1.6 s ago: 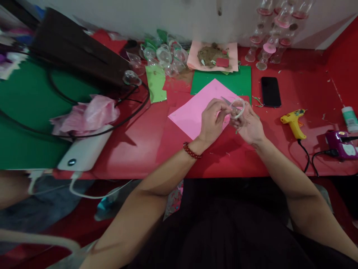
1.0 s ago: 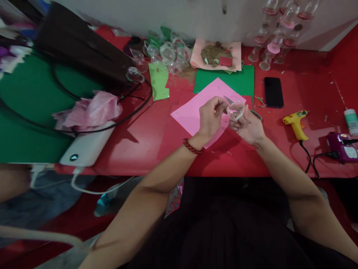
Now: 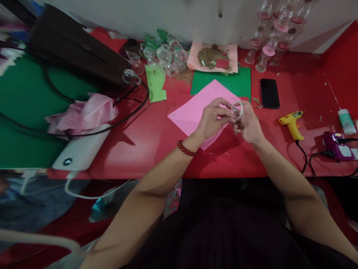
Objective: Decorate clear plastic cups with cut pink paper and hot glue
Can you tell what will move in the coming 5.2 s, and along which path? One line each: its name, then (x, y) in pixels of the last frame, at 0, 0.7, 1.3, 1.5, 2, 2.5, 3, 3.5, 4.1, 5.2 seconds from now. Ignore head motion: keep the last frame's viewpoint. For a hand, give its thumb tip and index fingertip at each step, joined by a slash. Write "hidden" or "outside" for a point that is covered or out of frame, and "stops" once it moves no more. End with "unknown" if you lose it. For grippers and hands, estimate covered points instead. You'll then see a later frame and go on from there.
clear plastic cup: (237, 111) (240, 115) (240, 114) (240, 112) (236, 117) (231, 126) (230, 125) (231, 122) (230, 124) (232, 121)
left hand: (236, 119)/(235, 120) (231, 108)/(227, 115) (223, 103)/(217, 114) (217, 102)/(220, 101) (237, 113)/(234, 110) (236, 115)/(234, 121) (231, 112)/(230, 119) (221, 104)/(224, 104) (228, 112)/(230, 118) (226, 105)/(230, 106)
right hand: (241, 100)/(236, 107) (242, 98)/(240, 105) (244, 98)/(236, 109) (250, 94)/(233, 108) (245, 96)/(233, 115) (227, 106)/(229, 122) (229, 105)/(229, 123) (231, 103)/(226, 121) (229, 105)/(229, 122) (232, 102)/(229, 120)

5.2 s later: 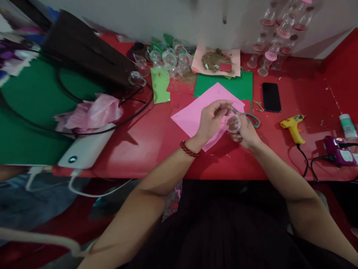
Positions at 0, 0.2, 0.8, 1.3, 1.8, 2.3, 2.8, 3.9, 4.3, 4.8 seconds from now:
left hand: (228, 108)/(232, 109) (231, 114)/(232, 117) (224, 102)/(222, 112) (233, 113)/(227, 124) (235, 110)/(230, 120) (234, 110)/(229, 118) (234, 110)/(227, 117) (234, 108)/(229, 117) (232, 116)/(230, 119) (236, 112)/(229, 118)
right hand: (235, 106)/(231, 123) (235, 107)/(230, 123) (241, 105)/(234, 115) (242, 102)/(235, 117) unknown

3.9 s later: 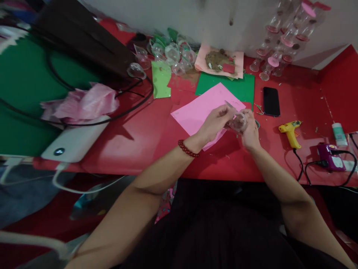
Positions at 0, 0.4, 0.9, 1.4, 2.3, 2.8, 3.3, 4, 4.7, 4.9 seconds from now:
clear plastic cup: (239, 123) (235, 124) (235, 124) (238, 122) (237, 124) (240, 123) (239, 124) (243, 121) (232, 113) (232, 114)
left hand: (236, 110)/(231, 118) (233, 118)/(231, 120) (237, 113)/(230, 119) (234, 116)/(234, 118) (237, 114)/(234, 119) (234, 117)/(233, 119) (236, 115)/(231, 119) (223, 108)/(227, 107) (238, 117)/(236, 107) (238, 121)/(236, 110)
right hand: (244, 109)/(240, 116) (241, 105)/(237, 121) (240, 110)/(237, 120) (244, 109)/(240, 117) (243, 111)/(240, 117) (248, 105)/(241, 117) (247, 108)/(241, 116) (248, 103)/(240, 115) (236, 113)/(239, 120) (236, 112)/(239, 126)

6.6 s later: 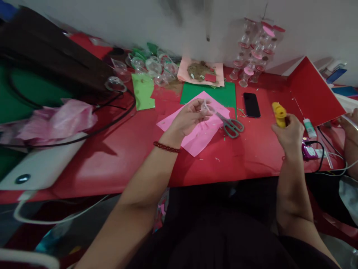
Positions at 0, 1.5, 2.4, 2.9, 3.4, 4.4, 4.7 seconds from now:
clear plastic cup: (205, 109) (211, 114) (212, 114) (211, 114) (209, 114) (205, 111) (204, 110)
yellow hot glue gun: (280, 114) (235, 117) (236, 116) (237, 116) (237, 116) (235, 117) (234, 118)
left hand: (210, 112)/(209, 104) (208, 108)/(212, 107) (209, 110)/(212, 107) (208, 109)/(211, 106) (204, 105)/(209, 105) (200, 97)/(206, 105) (198, 95)/(206, 104)
right hand: (272, 125)/(276, 119) (228, 122)/(230, 128) stops

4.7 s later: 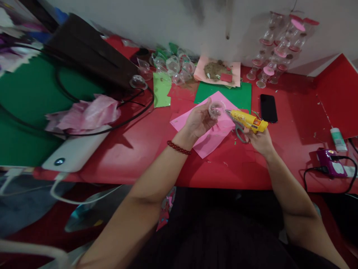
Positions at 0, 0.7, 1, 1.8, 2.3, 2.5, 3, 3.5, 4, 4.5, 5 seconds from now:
left hand: (212, 95)/(219, 104) (213, 95)/(219, 103) (211, 94)/(219, 99) (214, 96)/(218, 101) (214, 101)/(216, 101) (213, 101)/(215, 100) (214, 102)/(215, 100) (213, 102)/(214, 95) (214, 104)/(215, 95) (214, 103)/(214, 94) (214, 105)/(213, 92)

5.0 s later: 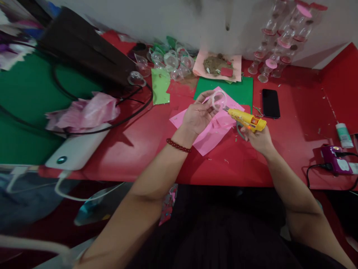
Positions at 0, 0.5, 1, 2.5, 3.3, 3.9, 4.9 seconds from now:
clear plastic cup: (219, 100) (219, 101) (218, 100) (226, 112) (223, 114) (221, 115) hidden
left hand: (214, 100)/(212, 87) (215, 102)/(212, 84) (213, 102)/(213, 87) (224, 103)/(223, 107) (222, 96)/(221, 111) (222, 98)/(221, 112) unknown
right hand: (236, 127)/(238, 127) (238, 125)/(243, 130) (236, 127)/(238, 128) (239, 124)/(244, 131) (236, 128)/(243, 131) (237, 128)/(239, 127) (236, 127)/(241, 130)

